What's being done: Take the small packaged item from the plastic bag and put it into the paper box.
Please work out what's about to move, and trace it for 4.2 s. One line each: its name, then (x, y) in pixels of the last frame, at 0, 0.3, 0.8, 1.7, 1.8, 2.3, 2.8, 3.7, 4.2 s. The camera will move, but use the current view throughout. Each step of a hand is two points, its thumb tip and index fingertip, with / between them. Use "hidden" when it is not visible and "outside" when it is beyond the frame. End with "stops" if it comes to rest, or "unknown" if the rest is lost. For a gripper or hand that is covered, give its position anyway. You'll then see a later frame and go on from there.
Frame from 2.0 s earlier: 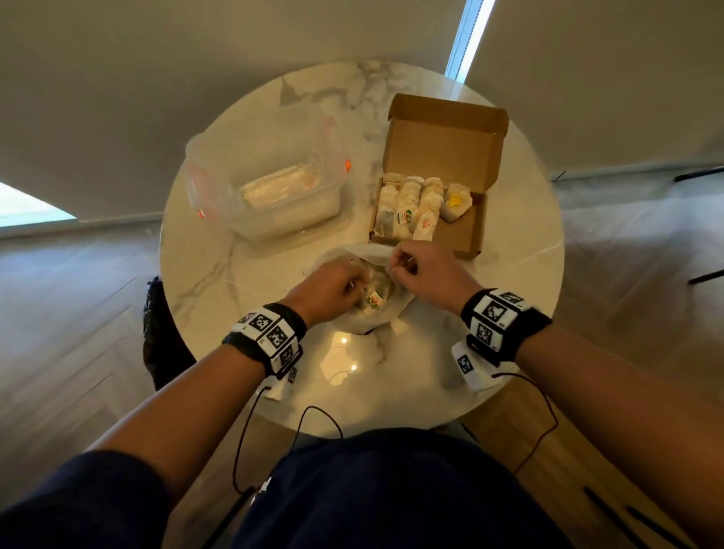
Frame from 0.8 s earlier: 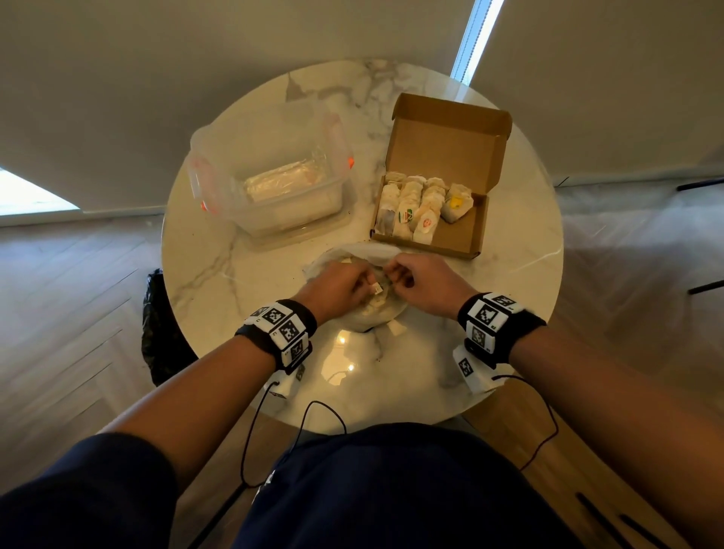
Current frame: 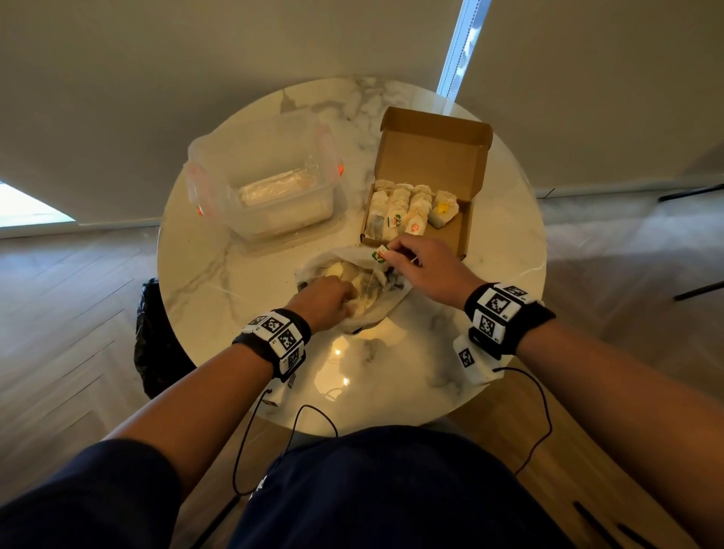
small white tea bag bundle: (381, 258) (381, 264) (359, 286) (363, 275) (363, 275) (369, 276) (363, 281) (386, 250) (396, 252)
left hand: (350, 309)/(353, 300) (355, 291)/(351, 293) (352, 276)/(357, 274) (336, 311)/(329, 291) (335, 309)/(327, 292) (341, 299)/(341, 290) (354, 283)/(360, 276) (373, 268)/(378, 253) (342, 294)/(341, 299)
right hand: (389, 253)/(386, 260) (389, 259)/(388, 262) (364, 282)/(372, 278) (373, 275)/(375, 270) (373, 275)/(375, 270) (377, 274)/(377, 270) (369, 279)/(374, 258) (392, 255)/(395, 242) (399, 255)/(401, 240)

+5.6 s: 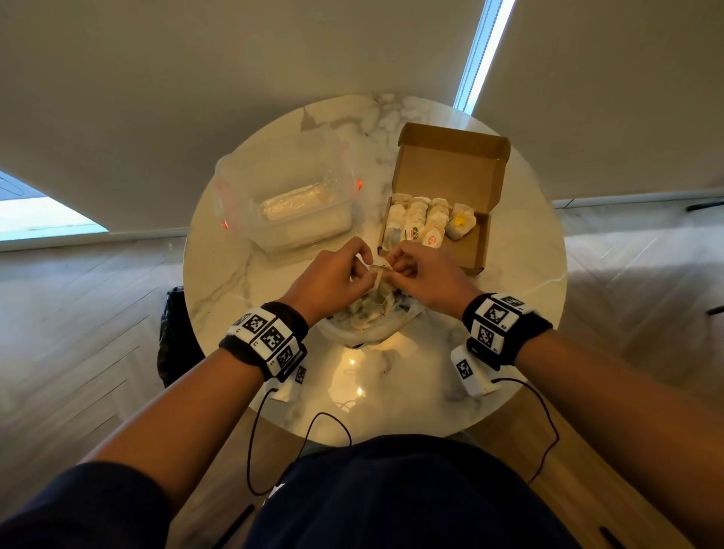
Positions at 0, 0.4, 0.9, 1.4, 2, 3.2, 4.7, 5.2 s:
small white tea bag bundle: (380, 271) (381, 265) (383, 264) (444, 225) (458, 229) stops
left hand: (377, 273)/(371, 263) (380, 265)/(372, 260) (373, 262)/(379, 250) (404, 256)/(410, 245) (416, 256)/(421, 257) (417, 262)/(424, 258) (401, 303)/(392, 297) (366, 290)/(372, 285)
right hand: (384, 276)/(387, 265) (383, 268)/(391, 258) (385, 270)/(391, 256) (456, 217)/(462, 202) (470, 224)/(471, 219) (461, 234)/(467, 220) (407, 292)/(394, 283) (421, 285)/(409, 276)

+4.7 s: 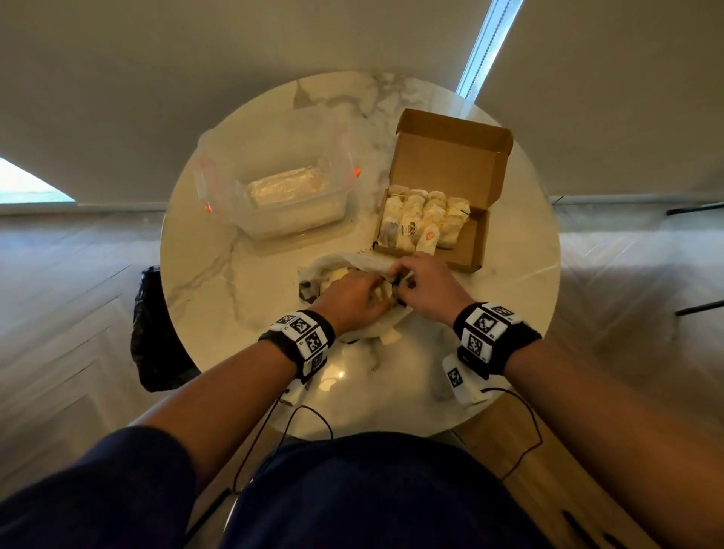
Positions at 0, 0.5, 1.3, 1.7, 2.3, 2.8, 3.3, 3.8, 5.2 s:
thin translucent plastic bag: (360, 298) (372, 297) (369, 306) (369, 306) (367, 299) (368, 299) (367, 299) (375, 303) (375, 303)
left hand: (395, 299)/(386, 292) (359, 284)/(365, 280) (379, 276)/(375, 269) (366, 290)/(370, 288) (361, 306)/(358, 302) (355, 299)/(353, 294) (355, 302)/(354, 295) (370, 306)/(371, 296) (377, 304)/(369, 299)
right hand: (402, 288)/(389, 278) (416, 282)/(404, 271) (385, 286)/(394, 287) (388, 277)/(395, 282) (396, 279)/(399, 283) (397, 280)/(399, 284) (399, 283)/(401, 287) (392, 271)/(396, 276) (397, 277)/(400, 281)

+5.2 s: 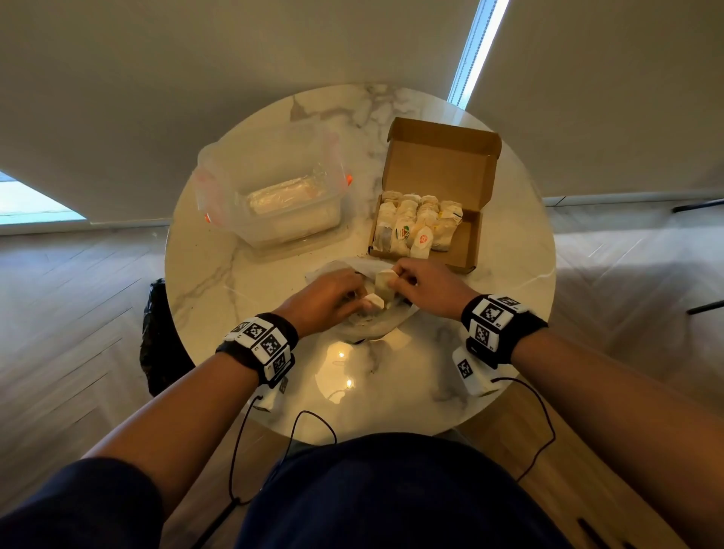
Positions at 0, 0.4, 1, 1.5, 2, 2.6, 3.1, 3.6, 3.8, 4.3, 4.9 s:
small white tea bag bundle: (385, 284) (373, 282) (395, 257) (443, 221) (444, 240) (440, 243) stops
left hand: (370, 306)/(363, 302) (370, 281)/(365, 262) (373, 283)/(381, 263) (390, 269)/(394, 265) (404, 257)/(409, 256) (402, 256)/(409, 257) (363, 269)/(368, 266) (354, 314)/(349, 304) (355, 308)/(351, 306) (360, 292)/(355, 283) (351, 317)/(348, 311)
right hand: (390, 280)/(393, 284) (383, 276)/(377, 275) (401, 252)/(402, 252) (450, 218)/(449, 217) (451, 238)/(455, 236) (435, 249)/(444, 241) (413, 259)/(411, 253) (384, 306)/(376, 305) (384, 306)/(377, 305) (363, 322)/(370, 297) (369, 290)/(372, 294)

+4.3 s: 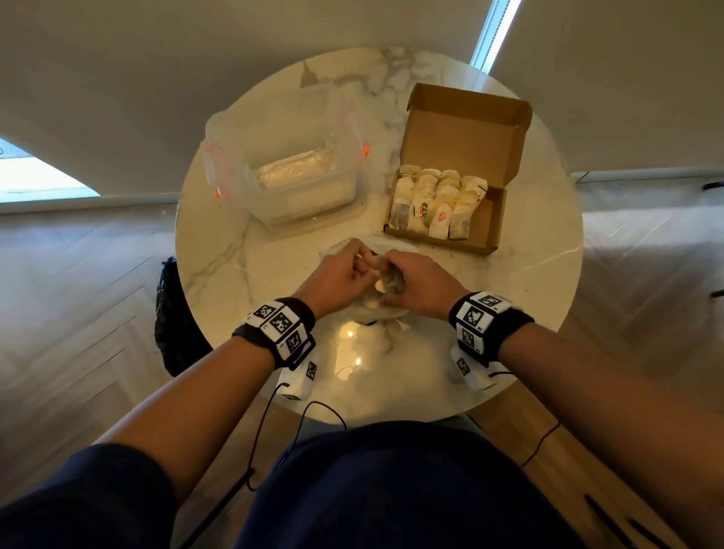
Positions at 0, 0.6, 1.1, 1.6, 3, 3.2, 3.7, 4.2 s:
thin translucent plastic bag: (371, 288) (371, 282) (374, 280) (393, 286) stops
small white tea bag bundle: (382, 280) (388, 274) (394, 271) (392, 266) (488, 172) (477, 201) (459, 221) (466, 214)
left hand: (377, 271)/(372, 262) (366, 297)/(363, 291) (370, 279)/(372, 280) (377, 274)/(383, 268) (433, 233)/(436, 221) (432, 236)/(436, 228) (428, 236)/(431, 237) (407, 222)/(404, 221)
right hand: (379, 302)/(386, 277) (386, 269)/(389, 273) (395, 270)/(400, 269) (399, 265)/(396, 262) (496, 170)/(497, 176) (482, 201)/(488, 208) (463, 229)/(471, 219) (458, 212)/(467, 201)

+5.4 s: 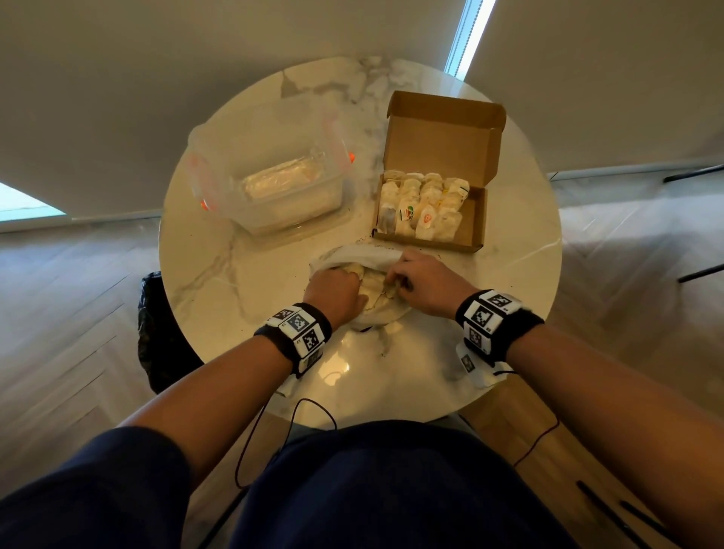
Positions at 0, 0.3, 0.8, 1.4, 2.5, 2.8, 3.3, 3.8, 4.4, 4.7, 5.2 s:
small white tea bag bundle: hidden hidden (375, 279) (389, 280) (401, 273) (397, 270) (384, 272) (394, 260) (456, 214) (449, 227) (442, 227)
left hand: (366, 294)/(350, 290) (372, 286)/(367, 288) (368, 270)/(364, 264) (360, 270)/(361, 252) (365, 288)/(377, 273) (381, 282)/(379, 278) (385, 276)/(372, 264) (385, 268)/(379, 261) (414, 237)/(413, 231) stops
right hand: (400, 289)/(388, 285) (403, 294)/(388, 284) (378, 283)/(376, 280) (389, 281)/(398, 287) (399, 273)/(406, 279) (395, 270)/(399, 275) (384, 268)/(381, 270) (393, 264)/(391, 255) (459, 212)/(456, 206) (452, 229)/(452, 231) (440, 236)/(447, 227)

